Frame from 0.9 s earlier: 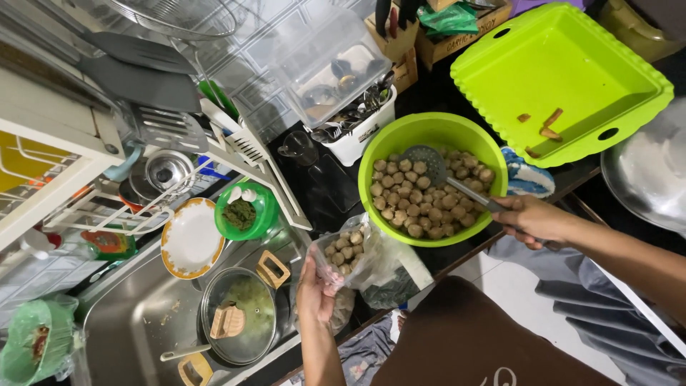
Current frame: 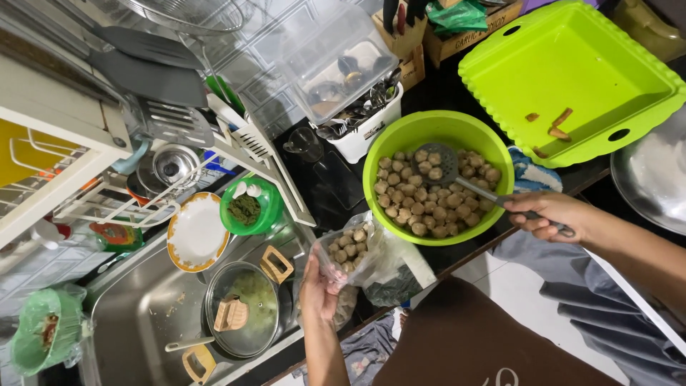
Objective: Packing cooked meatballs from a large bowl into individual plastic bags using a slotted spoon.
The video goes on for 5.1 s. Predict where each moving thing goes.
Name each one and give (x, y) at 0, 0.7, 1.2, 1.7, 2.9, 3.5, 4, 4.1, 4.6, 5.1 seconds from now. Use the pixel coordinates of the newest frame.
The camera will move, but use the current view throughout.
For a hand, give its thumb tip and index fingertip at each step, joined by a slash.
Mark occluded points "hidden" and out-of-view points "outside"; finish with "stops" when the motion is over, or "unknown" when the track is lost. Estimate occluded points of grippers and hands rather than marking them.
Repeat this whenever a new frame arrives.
gray slotted spoon: (467, 184) (388, 244) (408, 241) (470, 155) (454, 179) (456, 186) (446, 189) (445, 191) (450, 195) (397, 255)
clear plastic bag of meatballs: (349, 250) (351, 260) (354, 261) (365, 252) (361, 254) (361, 253) (361, 253) (361, 253) (363, 254) (357, 262)
left hand: (314, 257)/(321, 242) (313, 259)/(318, 247) (317, 264)/(328, 260) (330, 250)/(340, 238) (321, 255)/(330, 242) (322, 253)/(331, 241) (323, 254)/(330, 241) (322, 254)/(330, 241) (323, 254)/(332, 241) (316, 257)/(325, 243)
right hand: (508, 208)/(516, 211) (447, 283)/(432, 257) (521, 291)/(460, 252) (525, 217)/(516, 180) (487, 199)/(490, 202) (488, 219)/(482, 212) (477, 219)/(472, 209) (481, 221)/(483, 202) (497, 230)/(496, 241) (455, 296)/(437, 264)

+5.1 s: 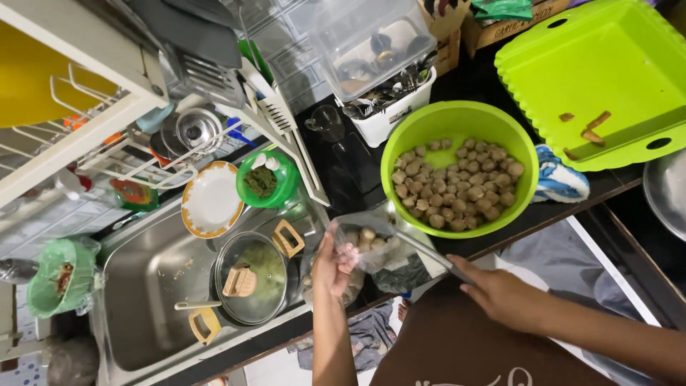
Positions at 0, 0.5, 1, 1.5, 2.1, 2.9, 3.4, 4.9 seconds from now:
gray slotted spoon: (409, 240) (478, 148) (478, 153) (472, 153) (479, 161) (476, 158) (436, 192) (473, 177)
left hand: (328, 235)/(338, 222) (329, 241)/(337, 230) (327, 240)/(335, 230) (326, 240)/(332, 230) (327, 238)/(336, 226) (328, 237)/(337, 226) (330, 238)/(338, 226) (320, 246)/(317, 256)
right hand: (464, 287)/(450, 254) (528, 214)/(522, 173) (509, 194)/(511, 172) (510, 188)/(507, 176) (518, 189)/(513, 177) (516, 184)/(526, 198) (505, 233)/(485, 209) (378, 202)/(388, 214)

